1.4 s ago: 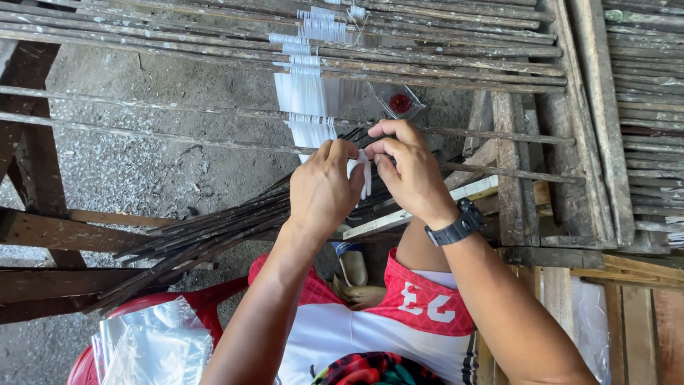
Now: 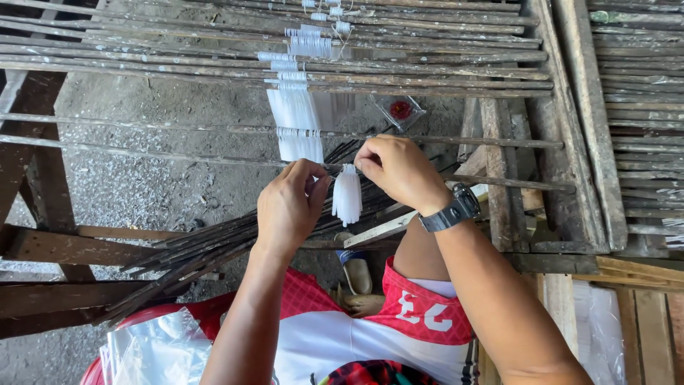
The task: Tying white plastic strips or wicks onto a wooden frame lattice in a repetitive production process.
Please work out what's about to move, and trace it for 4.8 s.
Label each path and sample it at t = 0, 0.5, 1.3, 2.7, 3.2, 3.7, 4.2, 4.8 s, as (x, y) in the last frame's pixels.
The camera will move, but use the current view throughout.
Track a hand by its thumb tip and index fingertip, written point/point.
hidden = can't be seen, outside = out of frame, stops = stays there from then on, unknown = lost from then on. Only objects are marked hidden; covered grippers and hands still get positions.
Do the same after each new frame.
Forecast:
thin white string: (339, 174) (365, 161) (363, 144) (420, 132) (417, 133) (428, 130) (432, 128) (438, 131)
left hand: (324, 178)/(320, 178) (294, 183)/(291, 186) (377, 149)/(376, 143) (408, 138)/(408, 145) (416, 135)/(417, 144) (418, 129)/(420, 144) (424, 129)/(428, 141) (432, 137)/(429, 155)
right hand: (362, 160)/(367, 167) (389, 149)/(391, 151) (382, 155)/(373, 143) (444, 131)/(429, 124) (426, 134)/(421, 126) (440, 121)/(429, 118) (448, 131)/(434, 111) (441, 136)/(435, 124)

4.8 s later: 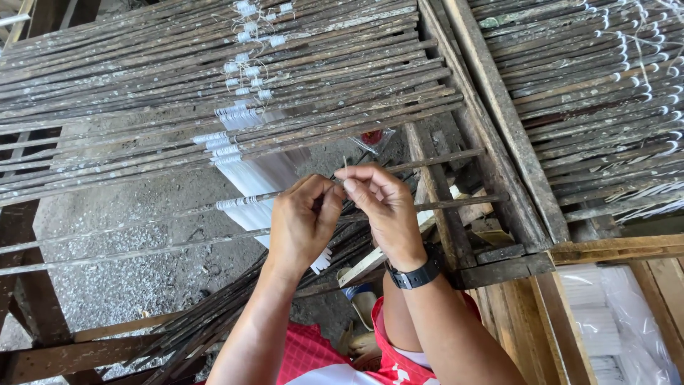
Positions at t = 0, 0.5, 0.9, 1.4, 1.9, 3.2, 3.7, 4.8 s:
thin white string: (340, 178) (349, 177) (355, 178) (351, 188) (310, 297) (324, 257) (323, 252) (324, 260)
left hand: (333, 185)/(339, 200) (336, 183)/(334, 205) (348, 185)/(347, 188) (347, 196)/(345, 193) (302, 314)/(309, 305) (323, 247)/(322, 249) (315, 249)/(319, 258) (318, 249)/(323, 260)
right hand: (345, 181)/(337, 171) (344, 182)/(336, 172) (357, 177)/(351, 174) (358, 184)/(354, 182) (334, 290)/(322, 288) (329, 263)/(329, 266) (332, 248)/(330, 250) (328, 255)/(328, 257)

